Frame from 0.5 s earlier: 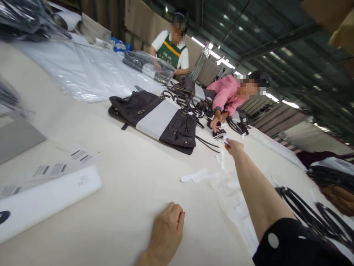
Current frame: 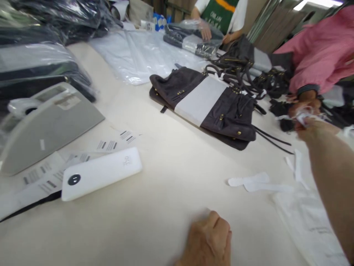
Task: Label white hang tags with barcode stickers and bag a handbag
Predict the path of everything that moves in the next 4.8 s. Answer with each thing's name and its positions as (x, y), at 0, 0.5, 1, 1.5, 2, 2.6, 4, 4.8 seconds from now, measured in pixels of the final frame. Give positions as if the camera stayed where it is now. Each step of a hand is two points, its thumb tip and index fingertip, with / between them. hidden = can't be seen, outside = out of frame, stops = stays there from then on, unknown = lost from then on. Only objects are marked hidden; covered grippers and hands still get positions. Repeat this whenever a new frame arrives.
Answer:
left hand: (225, 234)/(228, 240) (228, 232)/(228, 236) (230, 228)/(231, 226) outside unknown

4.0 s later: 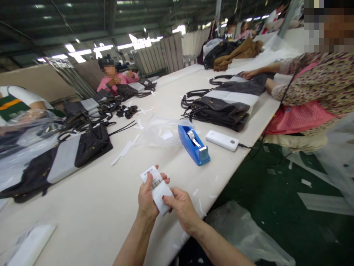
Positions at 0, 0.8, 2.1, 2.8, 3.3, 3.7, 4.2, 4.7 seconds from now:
banded stack of barcode stickers: (158, 190) (166, 192) (160, 233) (167, 235) (165, 229) (165, 229) (159, 239) (157, 209)
left hand: (152, 173)/(156, 168) (163, 179)/(164, 168) (158, 197)/(174, 214) (166, 204)/(179, 220) (160, 201)/(179, 211) (174, 249)/(179, 236) (163, 251)/(170, 245) (156, 213)/(158, 202)
right hand: (163, 199)/(162, 199) (170, 195)/(169, 195) (167, 218)/(165, 218) (173, 217)/(173, 216) (170, 208)/(173, 198) (169, 228)/(171, 211) (165, 233)/(167, 217) (168, 205)/(167, 202)

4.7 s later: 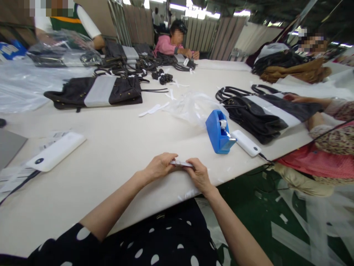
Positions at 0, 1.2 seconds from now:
banded stack of barcode stickers: (181, 163) (205, 137)
left hand: (176, 167)/(179, 160) (165, 156)/(162, 145)
right hand: (187, 166)/(187, 164) (204, 141)/(206, 142)

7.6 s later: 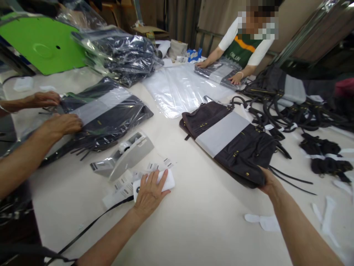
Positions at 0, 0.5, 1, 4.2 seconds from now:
dark handbag with white paper band: (224, 137) (215, 160) (204, 189) (220, 211)
white power bank with black cable: (154, 185) (141, 177) stops
left hand: (167, 188)/(167, 172) (184, 177)/(179, 165) (177, 190)/(181, 186) (237, 99)/(228, 104)

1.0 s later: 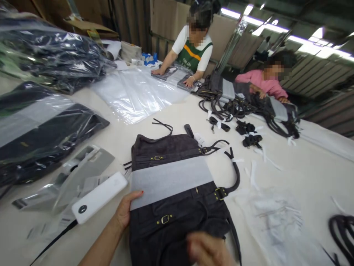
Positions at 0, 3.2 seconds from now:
dark handbag with white paper band: (173, 185) (191, 199)
left hand: (143, 194)/(149, 190) (178, 103)/(174, 107)
right hand: (204, 209)/(199, 197) (192, 201)/(197, 191)

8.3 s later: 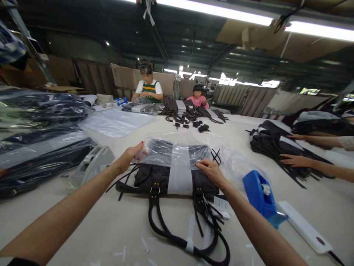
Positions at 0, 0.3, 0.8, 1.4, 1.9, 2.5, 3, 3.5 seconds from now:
clear plastic bag: (174, 151) (174, 148) (171, 148) (155, 143) (164, 124) (174, 103) (176, 142) (174, 151)
left hand: (144, 145)/(147, 155) (144, 147)/(142, 151) (140, 142)/(137, 143) (106, 125)/(103, 127) unknown
right hand: (197, 164)/(197, 167) (200, 158)/(200, 162) (200, 159)/(202, 161) (213, 168)/(211, 171) unknown

